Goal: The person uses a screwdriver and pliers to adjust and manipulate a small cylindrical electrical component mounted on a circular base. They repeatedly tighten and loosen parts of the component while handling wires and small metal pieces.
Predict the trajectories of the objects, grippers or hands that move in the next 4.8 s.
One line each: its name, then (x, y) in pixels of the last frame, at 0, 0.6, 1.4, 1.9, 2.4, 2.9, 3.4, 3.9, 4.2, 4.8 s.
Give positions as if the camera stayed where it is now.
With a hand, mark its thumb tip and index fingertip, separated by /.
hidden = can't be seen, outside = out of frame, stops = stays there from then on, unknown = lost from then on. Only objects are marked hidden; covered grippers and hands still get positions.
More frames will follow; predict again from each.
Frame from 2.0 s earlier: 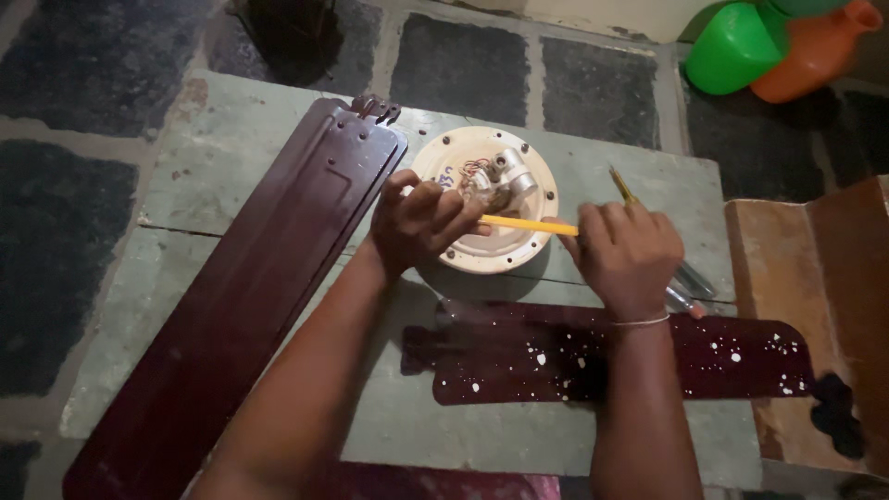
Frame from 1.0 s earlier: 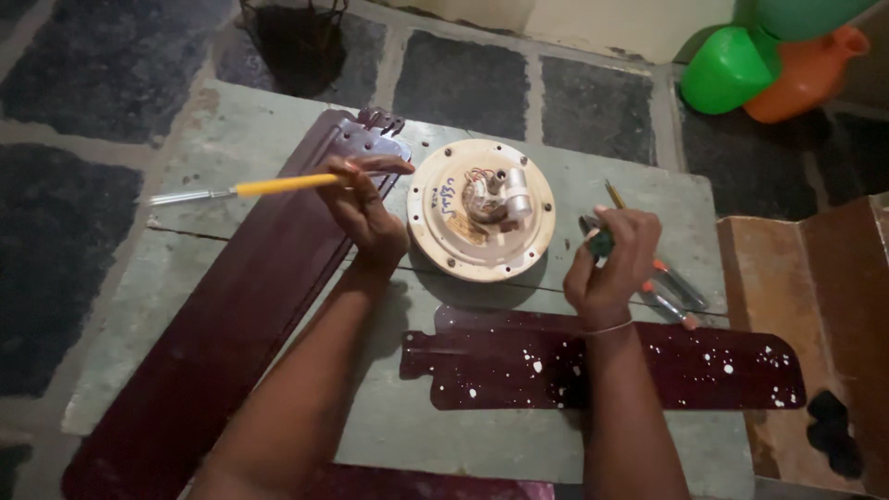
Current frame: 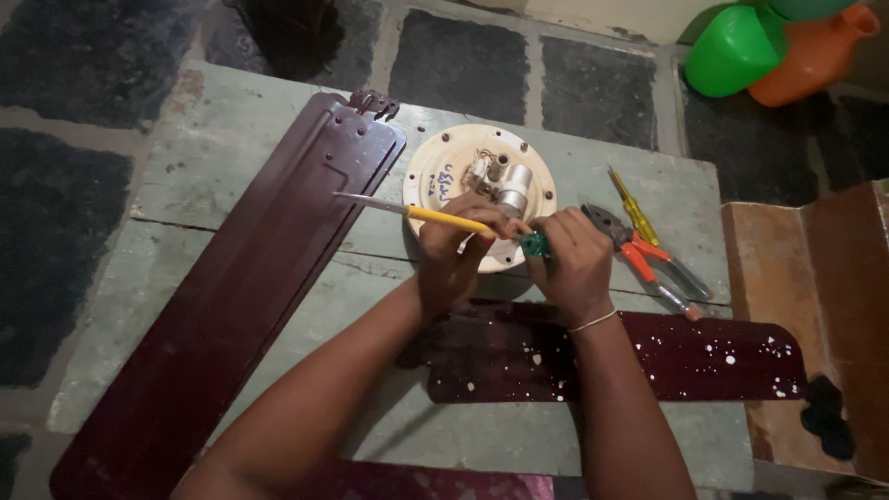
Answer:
screwdriver with yellow shaft and green handle: (451, 219) (465, 222) (486, 230) (651, 171) (609, 220) (626, 209) (536, 205) (538, 209) (540, 204) (534, 198)
left hand: (496, 232)/(504, 227) (509, 232)/(514, 227) (473, 222)/(493, 228) (451, 182)/(457, 124) (478, 215)/(494, 162) (483, 205)/(489, 166) (488, 203)/(489, 163) (484, 207)/(482, 182) (484, 204)/(482, 179) (482, 194)/(491, 159)
right hand: (526, 236)/(536, 229) (527, 235)/(538, 230) (522, 231)/(549, 240) (586, 192)/(631, 147) (630, 211)/(624, 165) (643, 220)/(652, 166) (504, 224)/(564, 158) (509, 224)/(535, 183) (513, 217)/(541, 182) (501, 214)/(539, 176)

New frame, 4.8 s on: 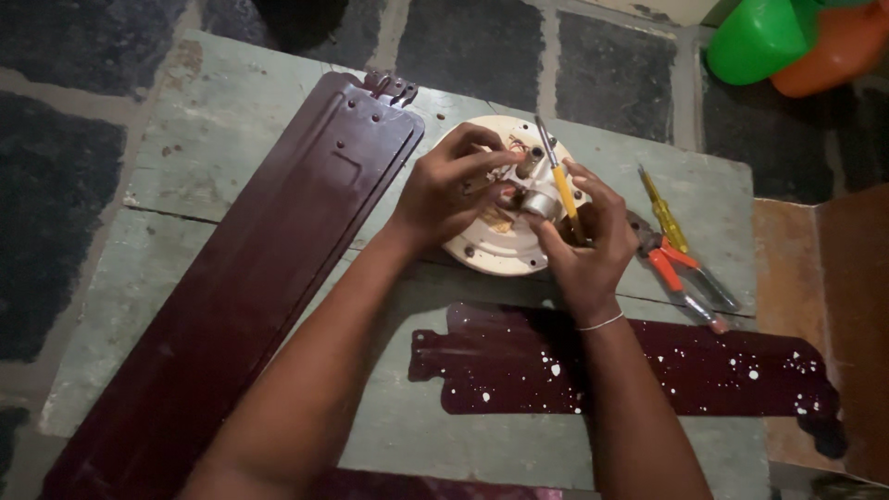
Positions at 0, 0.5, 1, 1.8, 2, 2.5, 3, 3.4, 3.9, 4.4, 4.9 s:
screwdriver with yellow shaft and green handle: (567, 199) (575, 198) (585, 201) (576, 232) (565, 225) (570, 243) (573, 252) (570, 248) (570, 244) (569, 242) (629, 214)
right hand: (528, 214)/(575, 176) (545, 206)/(576, 176) (585, 208)/(582, 185) (555, 220)/(573, 181) (555, 219)/(567, 178) (556, 223)/(565, 188) (549, 218)/(563, 195) (549, 206)/(565, 181) (549, 204)/(564, 178) (547, 203)/(564, 181) (614, 209)/(615, 170)

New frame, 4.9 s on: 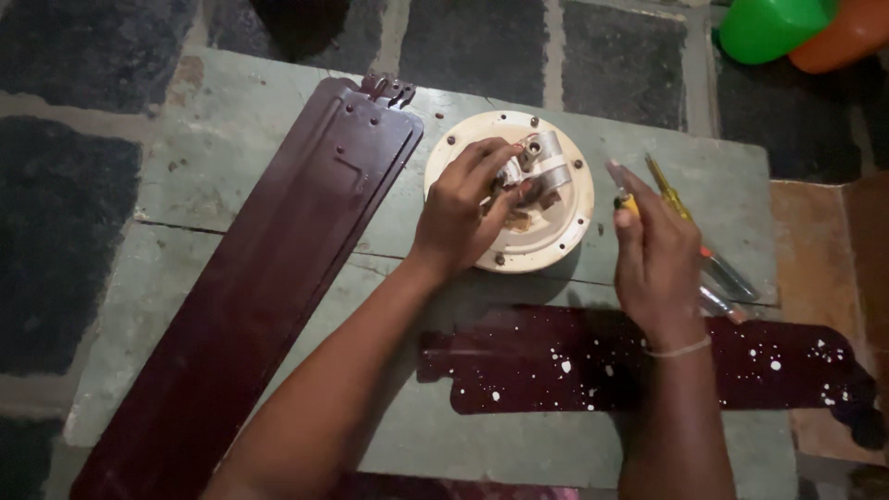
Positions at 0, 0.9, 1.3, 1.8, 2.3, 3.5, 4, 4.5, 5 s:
screwdriver with yellow shaft and green handle: (633, 212) (617, 264) (608, 268) (610, 273) (621, 282) (616, 283) (626, 283) (621, 275) (609, 276)
right hand: (618, 207)/(617, 168) (587, 256)/(569, 213) (586, 256)/(563, 214) (583, 258)/(563, 210) (588, 264)/(567, 213) (587, 268)/(567, 211) (590, 266)/(572, 207) (564, 267)/(562, 201) (559, 248)/(558, 202)

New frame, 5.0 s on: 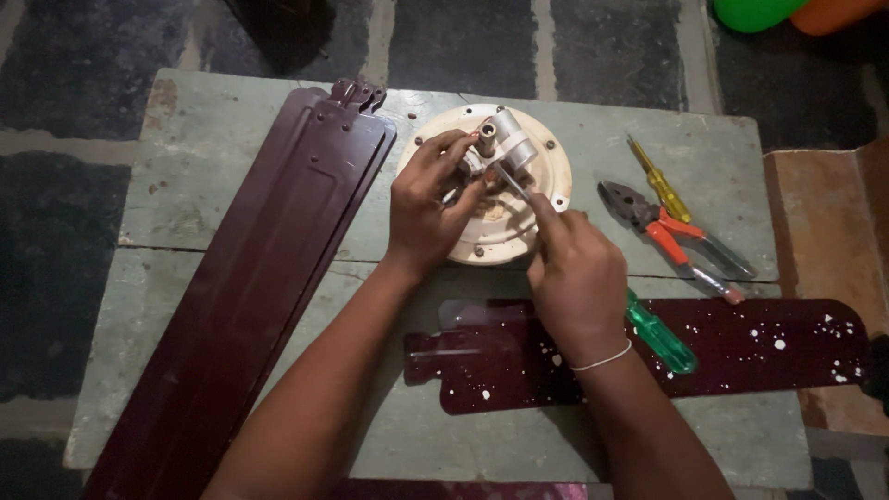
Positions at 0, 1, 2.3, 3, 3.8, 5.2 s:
right hand: (537, 237)/(530, 191) (540, 240)/(535, 189) (534, 238)/(522, 187) (522, 232)/(525, 186) (524, 223)/(528, 190) (535, 231)/(523, 181)

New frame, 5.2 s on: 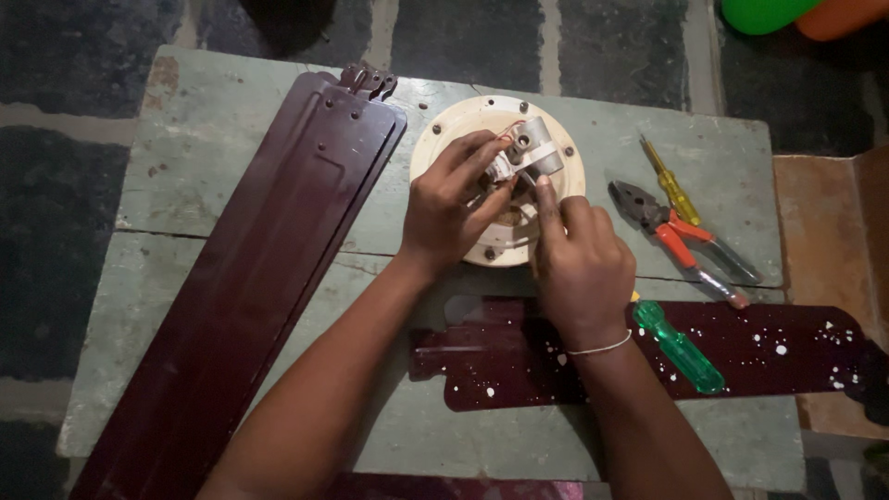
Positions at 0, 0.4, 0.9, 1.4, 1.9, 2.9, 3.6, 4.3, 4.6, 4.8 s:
screwdriver with yellow shaft and green handle: (615, 276) (618, 277) (619, 277) (624, 280) (622, 280) (600, 270) (590, 272) (591, 275) (589, 274) (610, 266)
right hand: (549, 229)/(541, 177) (547, 231)/(541, 179) (551, 229)/(540, 178) (553, 230)/(539, 180) (555, 227)/(540, 178) (539, 211)/(540, 179) (530, 219)/(529, 199) (531, 211)/(530, 187) (537, 218)/(535, 184) (600, 199)/(596, 179)

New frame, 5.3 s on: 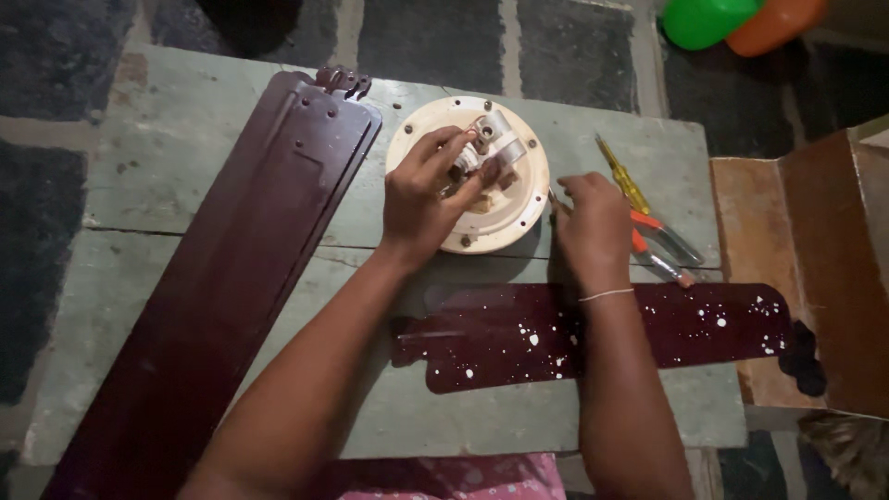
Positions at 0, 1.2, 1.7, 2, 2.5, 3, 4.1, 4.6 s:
screwdriver with yellow shaft and green handle: (590, 250) (614, 220) (615, 224) (609, 226) (608, 227) (609, 227) (580, 239) (565, 240)
right hand: (559, 206)/(562, 183) (578, 208)/(553, 187) (576, 207)/(555, 187) (570, 208)/(552, 189) (572, 209)/(552, 189) (573, 207)/(548, 189) (560, 230)/(539, 196) (538, 231)/(530, 190)

